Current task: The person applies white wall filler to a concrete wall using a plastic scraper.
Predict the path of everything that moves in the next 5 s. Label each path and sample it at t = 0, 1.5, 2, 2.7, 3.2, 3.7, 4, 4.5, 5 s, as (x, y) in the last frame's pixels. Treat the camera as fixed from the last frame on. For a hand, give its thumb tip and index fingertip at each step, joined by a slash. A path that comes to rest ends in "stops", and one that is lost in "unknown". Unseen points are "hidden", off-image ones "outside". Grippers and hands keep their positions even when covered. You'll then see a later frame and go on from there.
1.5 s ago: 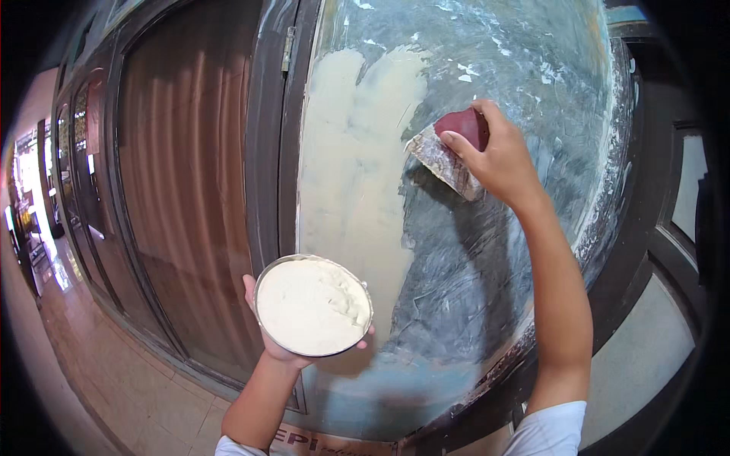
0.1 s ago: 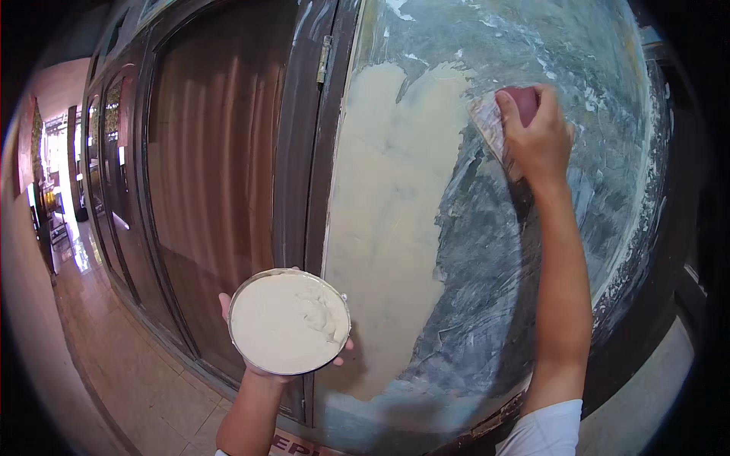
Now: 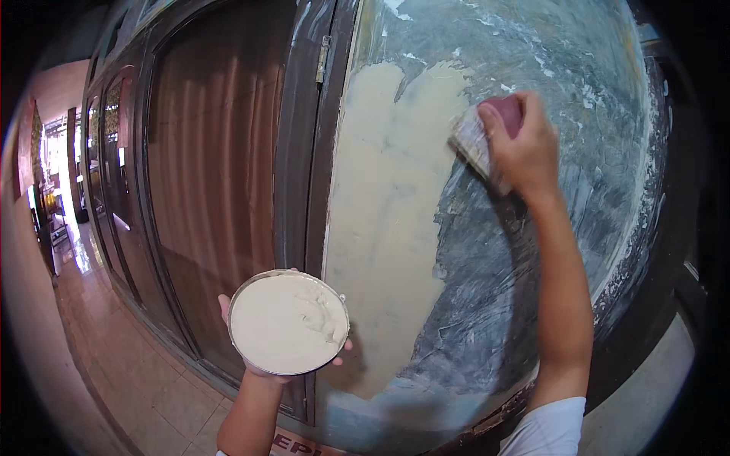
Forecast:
round tub of white wall filler: (289, 324) (240, 338) (237, 343) (245, 356) (241, 355) (248, 350) (245, 352) (331, 349) (341, 346)
red plastic scraper: (487, 137) (458, 175) (464, 151) (410, 209) (431, 181) (513, 106) (437, 158) (412, 291) (448, 286)
left hand: (222, 290)/(302, 267) (166, 322)/(248, 281) (165, 328)/(243, 284) (168, 336)/(253, 293) (167, 331)/(247, 291) (172, 330)/(252, 290) (169, 333)/(249, 291) (246, 312)/(350, 293) (257, 308)/(364, 291)
right hand: (490, 110)/(516, 100) (468, 141)/(493, 126) (458, 151)/(483, 128) (411, 184)/(432, 155) (439, 167)/(459, 146) (502, 84)/(529, 84) (445, 133)/(473, 113) (397, 263)/(417, 228) (472, 295)/(461, 272)

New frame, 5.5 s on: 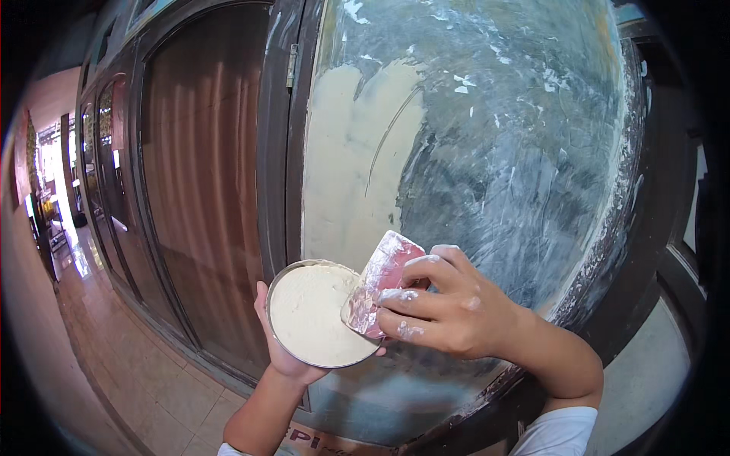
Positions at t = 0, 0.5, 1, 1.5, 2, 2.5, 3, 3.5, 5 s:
round tub of white wall filler: (323, 315) (331, 317) (308, 318) (295, 314) (275, 324) (262, 324) (262, 323) (246, 324) (279, 334)
red plastic scraper: (382, 285) (379, 280) (412, 176) (429, 139) (391, 175) (402, 164) (458, 97) (451, 104) (472, 147)
left hand: (253, 281)/(336, 264) (265, 282)/(347, 270) (242, 292)/(328, 281) (230, 293)/(315, 280) (210, 307)/(292, 284) (193, 315)/(272, 282) (195, 313)/(270, 281) (181, 319)/(252, 281) (217, 319)/(291, 294)
right hand: (405, 332)/(382, 318) (414, 303)/(390, 293) (419, 158)/(432, 141) (423, 133)/(440, 120) (395, 152)/(416, 134) (404, 152)/(421, 132) (446, 83)/(473, 83) (449, 88)/(472, 85) (478, 128)/(503, 126)

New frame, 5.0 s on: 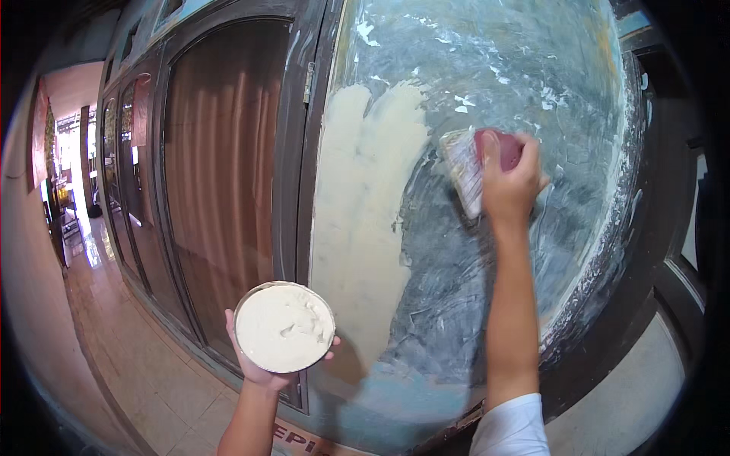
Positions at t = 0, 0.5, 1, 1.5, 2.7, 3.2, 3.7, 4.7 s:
round tub of white wall filler: (284, 327) (327, 371) (318, 375) (321, 381) (350, 388) (369, 393) (381, 404) (263, 396)
red plastic scraper: (474, 163) (396, 362) (394, 372) (369, 401) (383, 402) (408, 399) (415, 404) (377, 388)
left hand: (228, 308)/(298, 291) (274, 339)/(340, 338) (276, 345)/(338, 355) (283, 346)/(344, 361) (318, 354)/(373, 371) (331, 362)/(389, 373) (344, 375)/(400, 382) (223, 384)/(262, 372)
right hand: (479, 145)/(505, 143) (386, 342)/(390, 342) (401, 378)/(400, 369) (386, 423)/(368, 410) (398, 422)/(385, 410) (419, 418)/(405, 409) (428, 418)/(418, 409) (384, 390)/(384, 386)

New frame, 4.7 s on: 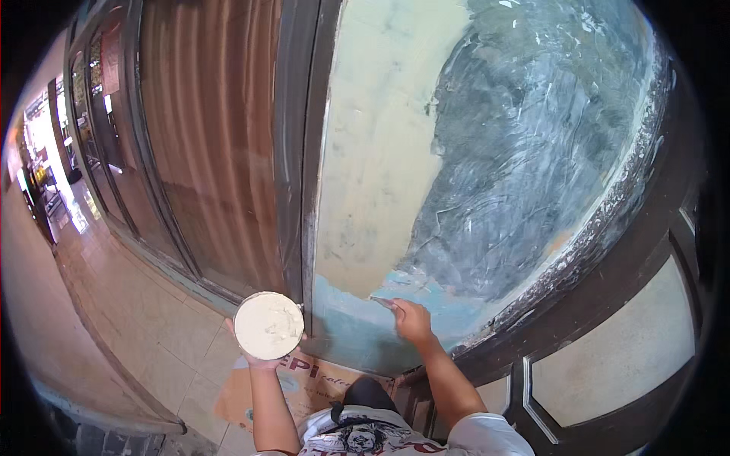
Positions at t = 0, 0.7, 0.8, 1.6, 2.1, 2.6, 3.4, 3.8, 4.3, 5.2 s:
round tub of white wall filler: (269, 326) (265, 334) (266, 333) (263, 334) (267, 332) (261, 322) (260, 335) (259, 336) (272, 326) (323, 311)
red plastic scraper: (387, 303) (376, 310) (379, 305) (384, 295) (380, 310) (387, 300) (386, 291) (392, 289) (385, 306) (392, 287)
left hand: (225, 320)/(266, 297) (222, 327)/(263, 306) (222, 327)/(264, 306) (220, 330)/(263, 308) (222, 327)/(265, 303) (216, 313)/(266, 294) (221, 324)/(264, 306) (217, 328)/(261, 307) (226, 314)/(277, 298) (266, 283)/(336, 275)
right hand: (395, 306)/(393, 301) (388, 310)/(384, 306) (390, 308)/(385, 304) (393, 303)/(390, 299) (393, 311)/(390, 308) (394, 305)/(394, 301) (391, 302)/(390, 300) (398, 302)/(396, 299) (395, 309)/(394, 308) (412, 318)/(395, 313)

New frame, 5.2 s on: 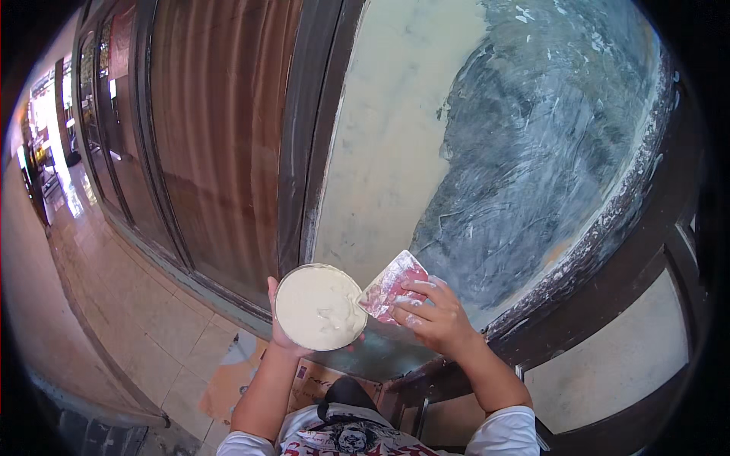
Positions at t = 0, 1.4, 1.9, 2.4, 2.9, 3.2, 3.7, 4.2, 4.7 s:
round tub of white wall filler: (321, 308) (326, 316) (333, 326) (259, 325) (259, 325) (262, 316) (257, 312) (266, 310) (267, 313)
red plastic scraper: (391, 287) (396, 289) (385, 288) (388, 300) (393, 288) (385, 301) (395, 281) (390, 296) (379, 306)
left hand: (263, 276)/(335, 273) (269, 282)/(335, 276) (273, 293)/(335, 287) (206, 307)/(260, 292) (204, 308)/(260, 287) (204, 299)/(269, 278) (205, 295)/(271, 278) (214, 291)/(277, 277) (215, 295)/(281, 281)
right hand: (410, 320)/(394, 313) (411, 315)/(400, 306) (405, 309)/(395, 300) (398, 303)/(398, 298) (400, 293)/(401, 289) (391, 304)/(394, 299) (400, 290)/(401, 285) (401, 301)/(402, 298) (389, 306)/(389, 305)

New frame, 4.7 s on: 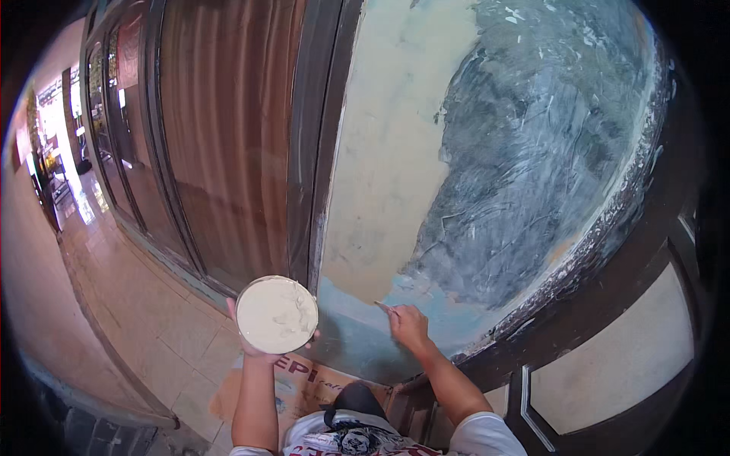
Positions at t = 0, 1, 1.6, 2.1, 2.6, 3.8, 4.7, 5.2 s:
round tub of white wall filler: (276, 315) (271, 316) (279, 311) (286, 308) (320, 303) (339, 299) (305, 303) (300, 298)
red plastic scraper: (386, 309) (411, 280) (388, 313) (386, 307) (405, 285) (396, 293) (406, 287) (402, 294)
left hand: (225, 298)/(289, 284) (222, 299)/(282, 284) (228, 295)/(291, 283) (230, 292)/(296, 278) (262, 277)/(337, 270) (286, 265)/(360, 264) (253, 284)/(319, 273) (246, 282)/(312, 267)
right hand: (396, 309)/(396, 308) (413, 292)/(414, 289) (400, 311)/(401, 308) (398, 307)/(400, 304) (427, 303)/(419, 292) (418, 320)/(406, 307) (415, 291)/(416, 286) (414, 294)/(414, 291)

